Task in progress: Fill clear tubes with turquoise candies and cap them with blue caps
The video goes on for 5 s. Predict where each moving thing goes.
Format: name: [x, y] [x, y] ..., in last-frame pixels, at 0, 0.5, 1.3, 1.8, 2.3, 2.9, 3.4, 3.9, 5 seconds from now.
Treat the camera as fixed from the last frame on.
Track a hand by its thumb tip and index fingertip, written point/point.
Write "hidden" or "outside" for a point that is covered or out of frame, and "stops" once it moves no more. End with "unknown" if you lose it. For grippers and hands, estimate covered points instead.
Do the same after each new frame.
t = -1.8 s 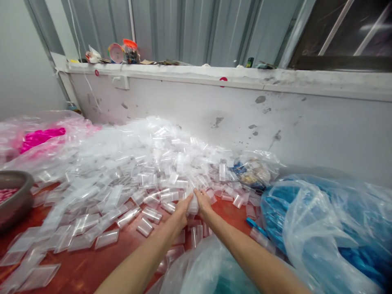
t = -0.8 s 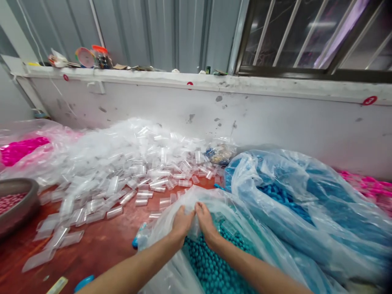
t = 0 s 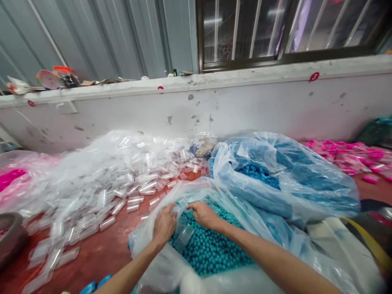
bunch of clear tubes: [183, 222] [188, 226] [166, 218] [170, 227] [186, 227] [184, 223] [182, 232] [183, 222] [178, 224]
left hand: [174, 213]/[175, 204] [195, 249]/[197, 218] [176, 205]/[174, 192] [179, 222]/[180, 205] [179, 234]/[183, 222] [188, 233]/[195, 213] [171, 220]/[171, 205] [187, 244]/[189, 225] [172, 236]/[176, 236]
right hand: [194, 212]/[184, 209] [199, 245]/[197, 245] [190, 211]/[185, 206] [184, 213]/[181, 212] [207, 241]/[208, 238] [196, 230]/[193, 227] [194, 217]/[190, 207] [195, 244]/[193, 233] [178, 211]/[175, 211]

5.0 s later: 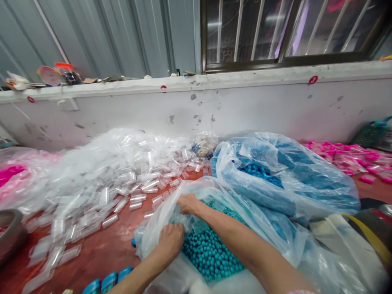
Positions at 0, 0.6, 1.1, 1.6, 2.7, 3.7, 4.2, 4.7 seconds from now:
bunch of clear tubes: [186, 219] [186, 218] [194, 215] [204, 214] stops
plastic bag of turquoise candies: [207, 243] [207, 243] [207, 243] [207, 243] [223, 243] [227, 247] stops
left hand: [178, 232]/[181, 233] [178, 216]/[177, 212] [187, 224]/[187, 221] [175, 216]/[177, 202] [230, 293]/[238, 290] [200, 241]/[204, 225] [201, 244]/[203, 237] [205, 261]/[207, 258]
right hand: [183, 208]/[180, 208] [189, 203]/[185, 201] [198, 232]/[193, 220] [196, 220]/[193, 198] [262, 240]/[257, 232] [265, 253]/[256, 244] [260, 263]/[251, 254] [254, 250]/[247, 240]

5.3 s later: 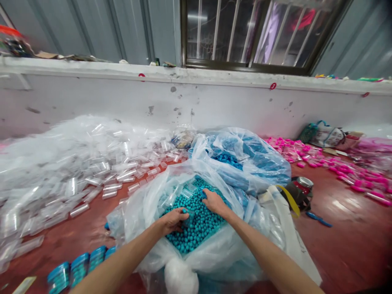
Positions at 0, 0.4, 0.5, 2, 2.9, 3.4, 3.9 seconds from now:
clear tube: [184, 216] [184, 218] [184, 218] [188, 218] [184, 221] [189, 222] [189, 227]
blue cap: [203, 195] hidden hidden [195, 214] [188, 211] [191, 212] [189, 214]
left hand: [192, 215]/[186, 216] [189, 214]/[186, 214] [190, 216]/[186, 215] [194, 218]/[196, 204] [191, 212]/[191, 208] [195, 223]/[194, 211] [192, 219]/[193, 210]
right hand: [204, 201]/[201, 193] [209, 200]/[201, 196] [206, 203]/[202, 203] [196, 212]/[188, 213] [196, 209]/[193, 209] [194, 214]/[194, 211] [186, 240]/[188, 210]

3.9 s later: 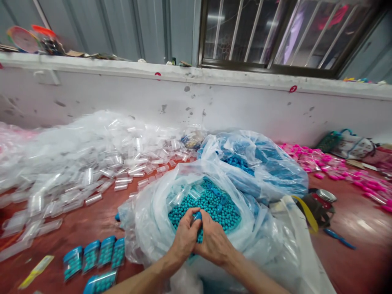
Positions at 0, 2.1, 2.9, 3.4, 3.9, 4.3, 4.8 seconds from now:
clear tube: [197, 229] [99, 221] stops
blue cap: [198, 216] [108, 213] stops
clear tube: hidden [190, 193] [208, 220] [210, 212] [208, 214] stops
blue cap: hidden hidden [221, 206] [217, 201] [207, 209] stops
left hand: [201, 220]/[202, 212] [194, 196]/[198, 198] [215, 218]/[212, 216] [213, 209]/[208, 207] unknown
right hand: [194, 242]/[197, 212] [221, 201]/[224, 200] [222, 210]/[217, 209] [221, 207]/[215, 200] [212, 211]/[209, 220] [212, 211]/[209, 214] [209, 211]/[207, 199]

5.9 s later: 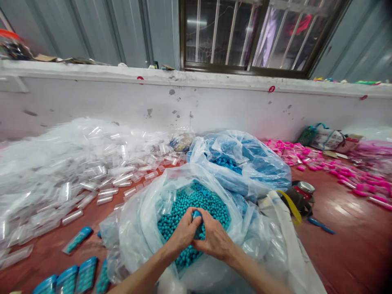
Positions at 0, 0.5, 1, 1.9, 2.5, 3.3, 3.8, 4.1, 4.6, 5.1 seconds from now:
clear tube: [198, 227] [182, 228] [85, 250] stops
blue cap: [197, 215] [181, 220] [98, 247] stops
clear tube: hidden hidden hidden hidden [195, 217] [193, 220] [195, 226] [191, 228] [187, 230] [186, 233]
blue cap: hidden hidden hidden [204, 198] [202, 207] [198, 212] [200, 220] [195, 220] [190, 220] [188, 222]
left hand: [201, 216]/[201, 213] [182, 223]/[184, 222] [145, 220]/[152, 209] unknown
right hand: [194, 239]/[194, 210] [182, 258]/[184, 215] [192, 199]/[190, 193] [208, 199]/[201, 198] [205, 212]/[201, 207] [198, 213]/[205, 217] [204, 219]/[207, 222] [196, 216]/[201, 223] [195, 218]/[197, 224] [196, 225]/[197, 230]

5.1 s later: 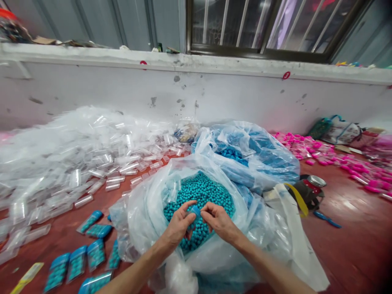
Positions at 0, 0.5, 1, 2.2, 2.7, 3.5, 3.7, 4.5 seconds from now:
clear tube: [191, 220] [191, 221] [191, 217] [93, 230] [95, 236] [95, 236] [95, 236] hidden
blue cap: [194, 210] [193, 213] [192, 207] [95, 218] [95, 225] [95, 225] [95, 225] hidden
clear tube: hidden hidden hidden hidden [179, 194] [196, 215] [200, 220] [201, 224]
left hand: [198, 213]/[197, 204] [198, 214]/[196, 210] [197, 211]/[195, 200] [103, 212]/[100, 202] [181, 201]/[184, 193] unknown
right hand: [201, 213]/[203, 218] [206, 217]/[201, 207] [186, 240]/[190, 199] [189, 215]/[186, 209] [184, 199]/[181, 197] [210, 221]/[206, 215] [205, 216]/[202, 211] [237, 190]/[234, 190]

